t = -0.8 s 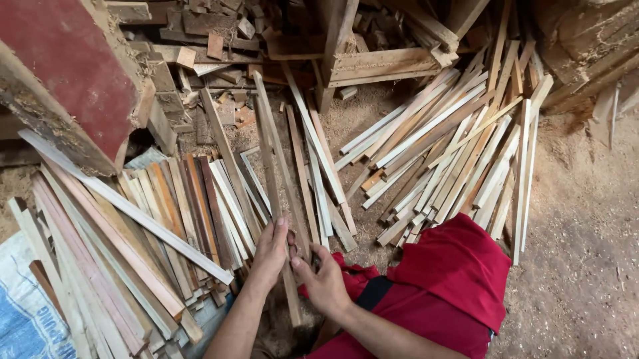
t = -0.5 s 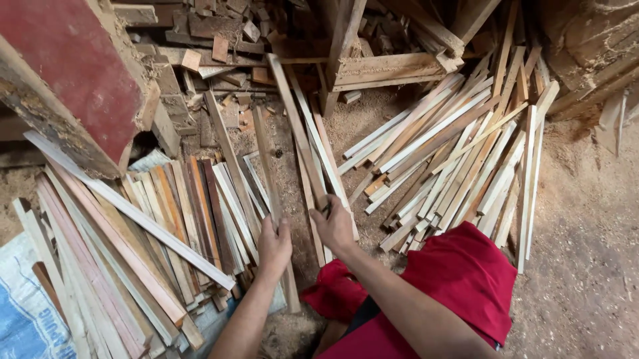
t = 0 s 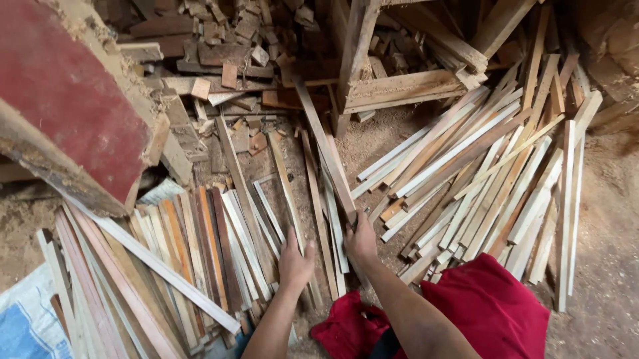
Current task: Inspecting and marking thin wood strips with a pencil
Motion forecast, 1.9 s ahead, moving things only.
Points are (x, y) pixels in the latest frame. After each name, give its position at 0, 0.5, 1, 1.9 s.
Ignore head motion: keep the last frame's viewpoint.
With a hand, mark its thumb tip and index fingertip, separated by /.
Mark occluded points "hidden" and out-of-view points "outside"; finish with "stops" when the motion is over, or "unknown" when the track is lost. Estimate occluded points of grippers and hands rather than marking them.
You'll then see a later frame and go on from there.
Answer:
thin brown wood strip: (295, 217) (309, 222) (297, 208) (297, 208)
long tan wood strip: (327, 158) (316, 178) (289, 198) (179, 271)
pale white wood strip: hidden hidden (273, 202) (198, 257)
left hand: (311, 240)/(291, 226) (302, 259)/(298, 248) (295, 240)/(293, 232) (259, 310)/(250, 276)
right hand: (346, 226)/(353, 214) (322, 259)/(325, 245) (325, 333)/(334, 306) (319, 321)/(313, 301)

